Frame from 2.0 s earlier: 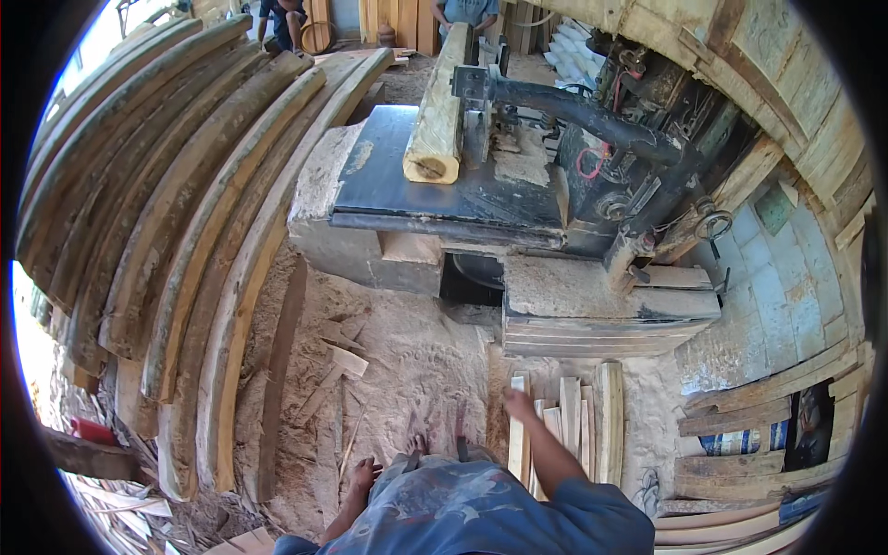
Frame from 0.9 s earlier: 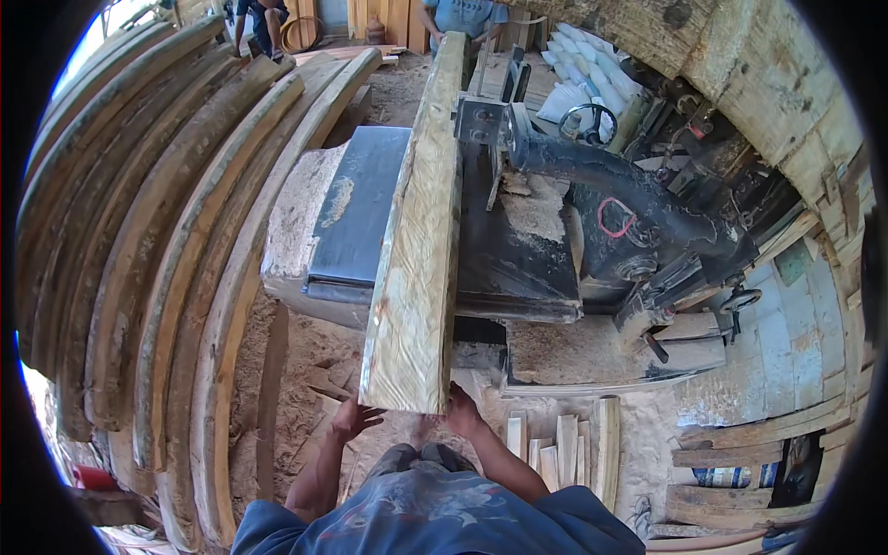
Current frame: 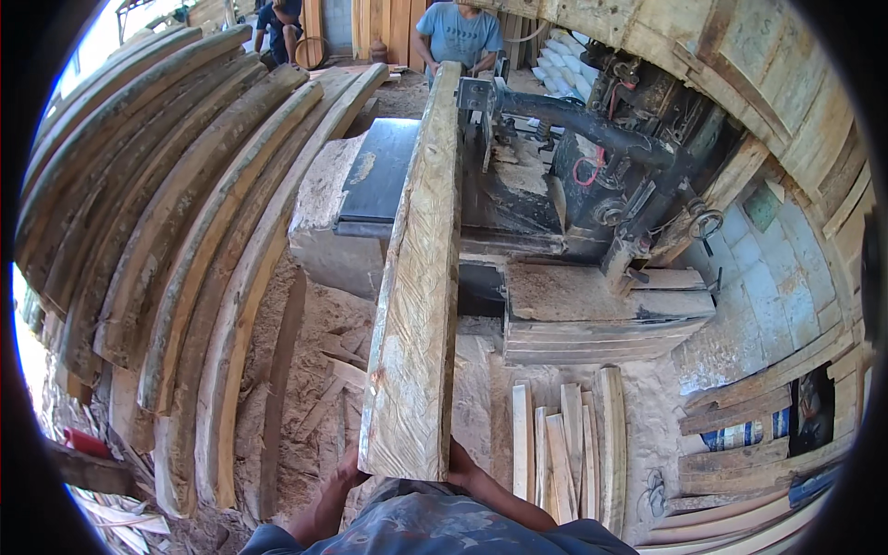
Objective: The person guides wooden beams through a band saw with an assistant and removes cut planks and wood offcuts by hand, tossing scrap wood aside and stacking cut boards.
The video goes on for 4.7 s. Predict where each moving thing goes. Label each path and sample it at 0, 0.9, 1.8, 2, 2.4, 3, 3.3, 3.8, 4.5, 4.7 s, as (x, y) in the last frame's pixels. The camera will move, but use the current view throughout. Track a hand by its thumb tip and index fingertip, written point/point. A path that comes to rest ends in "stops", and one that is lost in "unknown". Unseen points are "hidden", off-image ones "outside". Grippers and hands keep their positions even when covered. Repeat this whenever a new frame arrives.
large squared wooden beam: (422, 264) (413, 413) outside outside outside (404, 442) (400, 318) (396, 234) (398, 243) (398, 242)
thin pale wood offcut: hidden (481, 210) (481, 210) (481, 210) (481, 210) (481, 210) (481, 210) (447, 237) (678, 447) (678, 447)
left hand: (377, 457)/(382, 447) outside/(386, 550) outside outside outside outside (334, 505)/(356, 493) (319, 406)/(342, 390) (368, 466)/(387, 463) (358, 453)/(378, 441)
right hand: (441, 433)/(421, 433) (438, 542)/(418, 542) outside outside outside outside (421, 499)/(416, 499) (447, 296)/(454, 302) (594, 341)/(614, 325) (485, 241)/(496, 226)

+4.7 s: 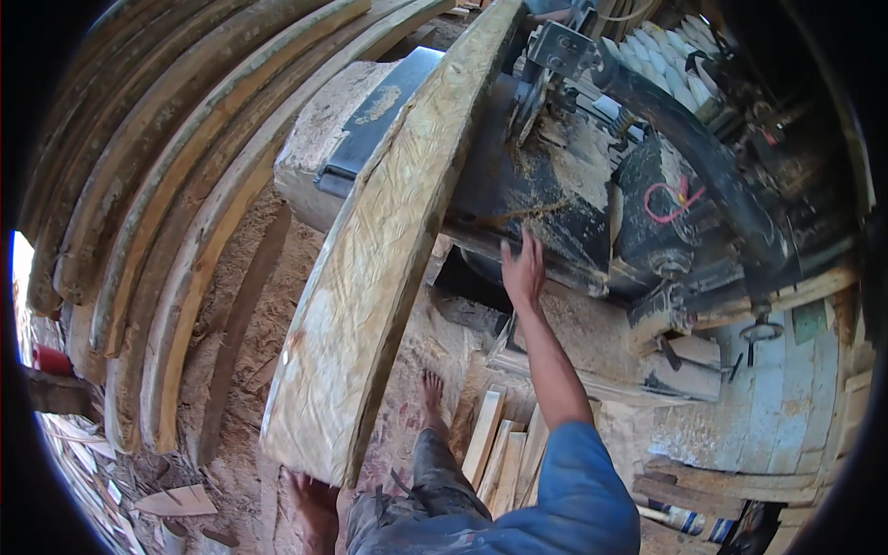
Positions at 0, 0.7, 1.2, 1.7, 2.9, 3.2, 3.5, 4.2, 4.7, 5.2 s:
large squared wooden beam: (388, 229) (527, 45) (527, 45) (527, 45) (527, 45) (527, 45) (527, 45) (521, 115) (402, 491) outside
left hand: (285, 478)/(313, 460) (336, 258)/(376, 245) (326, 391)/(352, 384) (303, 479)/(303, 479) (306, 386)/(310, 384) (332, 347)/(333, 349) (367, 252)/(369, 256) (344, 307)/(370, 315) (310, 401)/(337, 402) (297, 470)/(317, 463)
right hand: (510, 248)/(531, 232) (515, 162)/(522, 146) (558, 253)/(570, 249) (433, 513)/(431, 510) (433, 440)/(429, 441) (441, 401)/(443, 400) (472, 322)/(469, 323) (456, 355)/(441, 338) (419, 447)/(402, 428) (394, 511)/(381, 490)

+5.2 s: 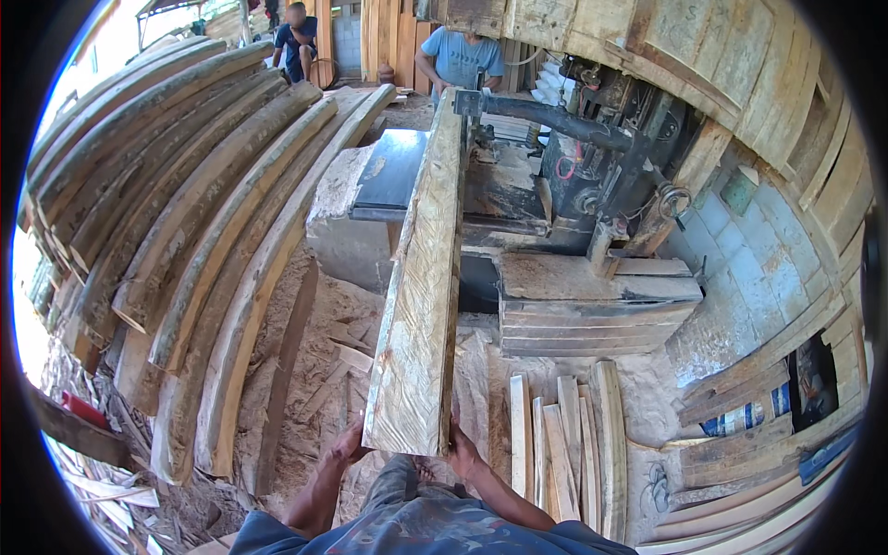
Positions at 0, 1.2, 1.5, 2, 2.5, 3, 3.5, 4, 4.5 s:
large squared wooden beam: (426, 264) outside outside outside outside (342, 391) (355, 229) (361, 203) (374, 202)
narrow sawn plank: hidden hidden hidden hidden hidden (396, 360) (427, 213) (443, 128) (443, 128)
left hand: (365, 416)/(380, 413) outside outside outside outside (309, 532)/(328, 524) (305, 353)/(324, 356) (340, 297)/(310, 280) (328, 301)/(301, 292)
right hand: (454, 422)/(440, 419) outside outside outside outside (394, 531)/(379, 531) (417, 339)/(447, 323) (493, 459)/(499, 460) (501, 453)/(505, 453)

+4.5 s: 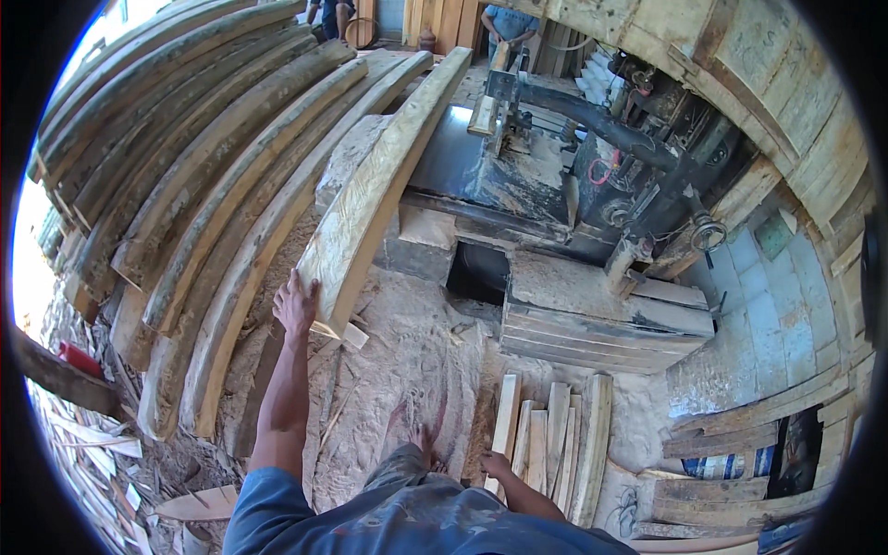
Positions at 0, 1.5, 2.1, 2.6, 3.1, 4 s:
narrow sawn plank: (488, 97) (462, 203) (413, 344) (366, 501) outside (478, 174)
long bark edging strip: hidden hidden hidden (401, 485) (407, 554) (474, 486)
left hand: (318, 284)/(292, 271) (427, 339)/(430, 341) (386, 496)/(388, 495) outside outside outside
right hand: (477, 457)/(481, 457) (445, 327)/(445, 328) (404, 483)/(408, 477) outside outside outside

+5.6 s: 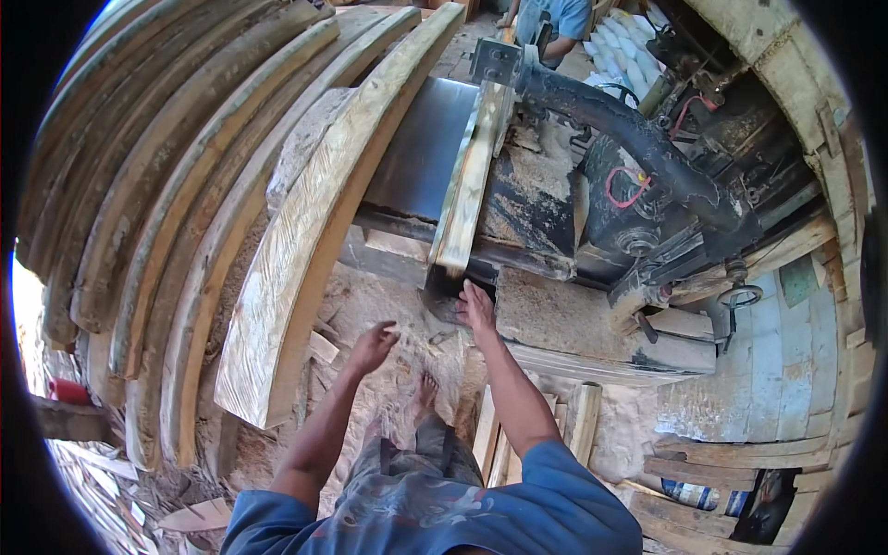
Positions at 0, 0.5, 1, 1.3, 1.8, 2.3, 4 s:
narrow sawn plank: (469, 178) (448, 285) (416, 419) (393, 500) outside outside (496, 411)
left hand: (398, 338)/(393, 326) (390, 440)/(386, 426) outside outside outside unknown
right hand: (468, 285)/(464, 288) (411, 452)/(414, 442) outside outside outside outside outside

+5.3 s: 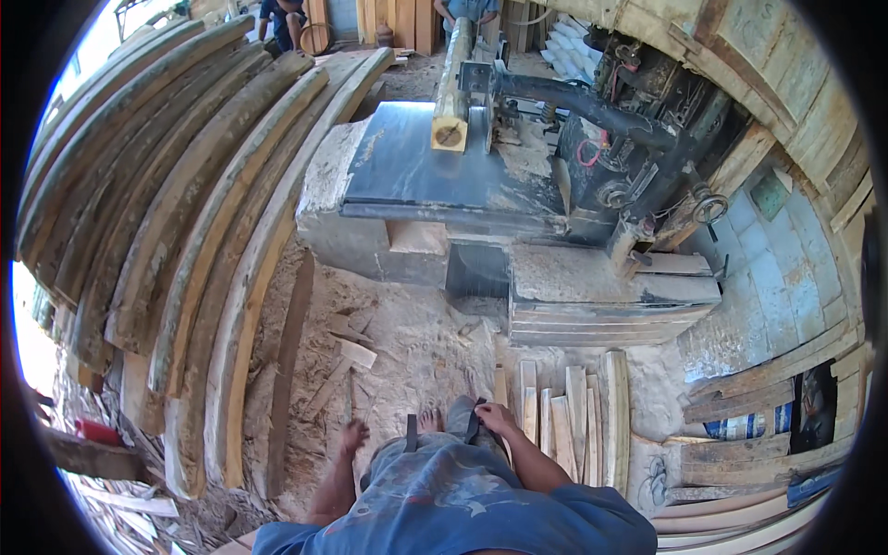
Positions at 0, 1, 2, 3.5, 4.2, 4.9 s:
large squared wooden beam: (454, 86) (454, 86) (440, 126) (431, 181) (428, 270) (419, 425)
left hand: (356, 426)/(360, 430) (385, 304)/(385, 309) (397, 224)/(394, 227) (390, 355)/(389, 355) (385, 411)/(386, 404) (382, 478)/(384, 471)
right hand: (475, 408)/(475, 408) (530, 81)/(532, 77) (533, 82)/(533, 79) (458, 343)/(452, 342) (452, 410)/(447, 401) (447, 494)/(443, 477)

